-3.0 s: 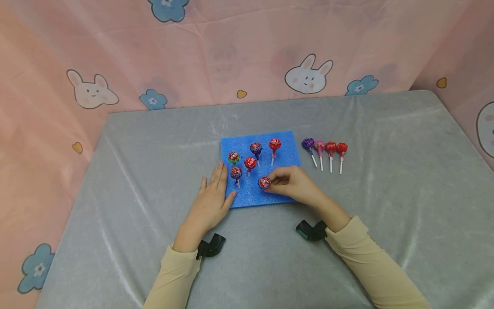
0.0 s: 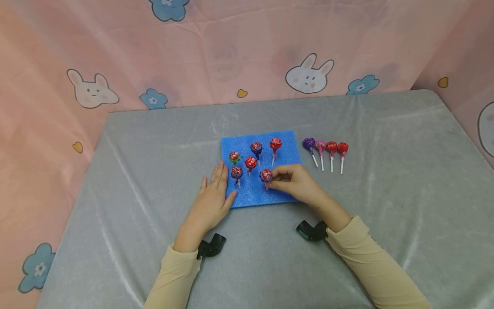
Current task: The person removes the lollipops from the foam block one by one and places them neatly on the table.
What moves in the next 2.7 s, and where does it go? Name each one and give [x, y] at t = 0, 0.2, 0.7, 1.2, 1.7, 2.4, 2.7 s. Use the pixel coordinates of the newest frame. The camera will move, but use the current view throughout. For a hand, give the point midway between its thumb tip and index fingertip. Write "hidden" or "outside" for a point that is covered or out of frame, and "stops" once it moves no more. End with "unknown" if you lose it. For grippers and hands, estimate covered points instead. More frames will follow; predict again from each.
purple wrapped lollipop: [266, 177] [266, 176] [266, 176] [267, 176] [267, 175] [274, 168] [282, 161]
right hand: [275, 184] [276, 184] [275, 184] [275, 184] [275, 184] [282, 176] [288, 170]

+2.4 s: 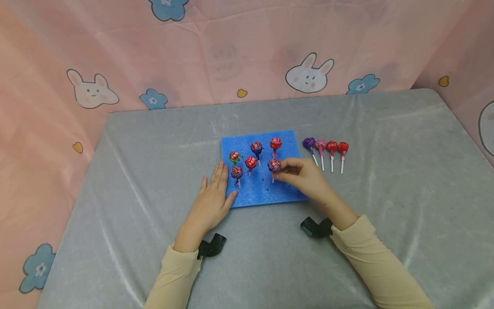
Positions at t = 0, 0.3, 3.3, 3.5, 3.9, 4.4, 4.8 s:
purple wrapped lollipop: [274, 167] [282, 161] [355, 142] [355, 146] [354, 150] stops
right hand: [282, 175] [289, 169] [358, 153] [360, 156] [358, 158] stops

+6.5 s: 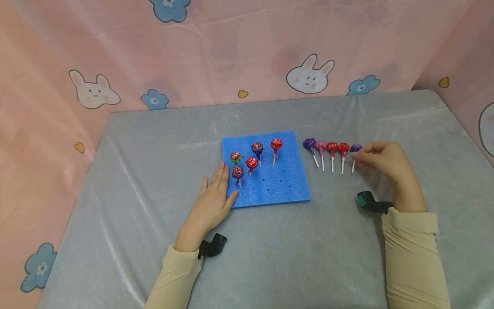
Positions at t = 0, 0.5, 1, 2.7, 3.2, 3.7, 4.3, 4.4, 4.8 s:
right hand: [359, 156] [339, 155] [322, 159] [289, 171] [282, 176] [277, 176] [272, 177] [269, 177] [264, 176]

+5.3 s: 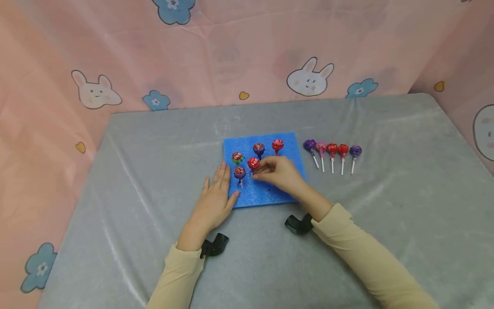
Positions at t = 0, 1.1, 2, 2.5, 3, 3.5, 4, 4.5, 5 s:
red wrapped lollipop: [253, 164] [255, 166] [264, 161] [290, 157] [319, 166] [326, 175] [329, 172] stops
right hand: [262, 174] [259, 173] [265, 170] [291, 169] [324, 178] [333, 186] [335, 184] stops

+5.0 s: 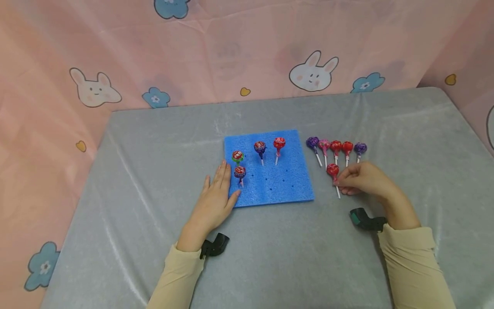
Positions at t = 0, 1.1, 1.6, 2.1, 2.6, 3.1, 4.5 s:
red wrapped lollipop: [279, 145] [279, 145] [279, 145] [276, 146] [277, 146] [278, 147] [293, 138]
right hand: [342, 184] [330, 166] [301, 153] [281, 154] [281, 156] [282, 157] [294, 150]

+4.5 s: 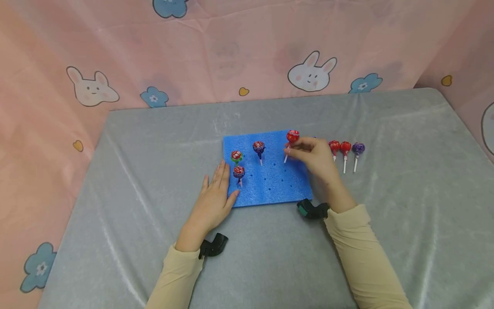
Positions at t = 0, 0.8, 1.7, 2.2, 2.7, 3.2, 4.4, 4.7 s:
red wrapped lollipop: [292, 138] [319, 153] [336, 157] [346, 158] [342, 165] stops
right hand: [293, 150] [325, 167] [342, 170] [349, 171] [346, 176] [345, 180] [351, 173] [355, 167]

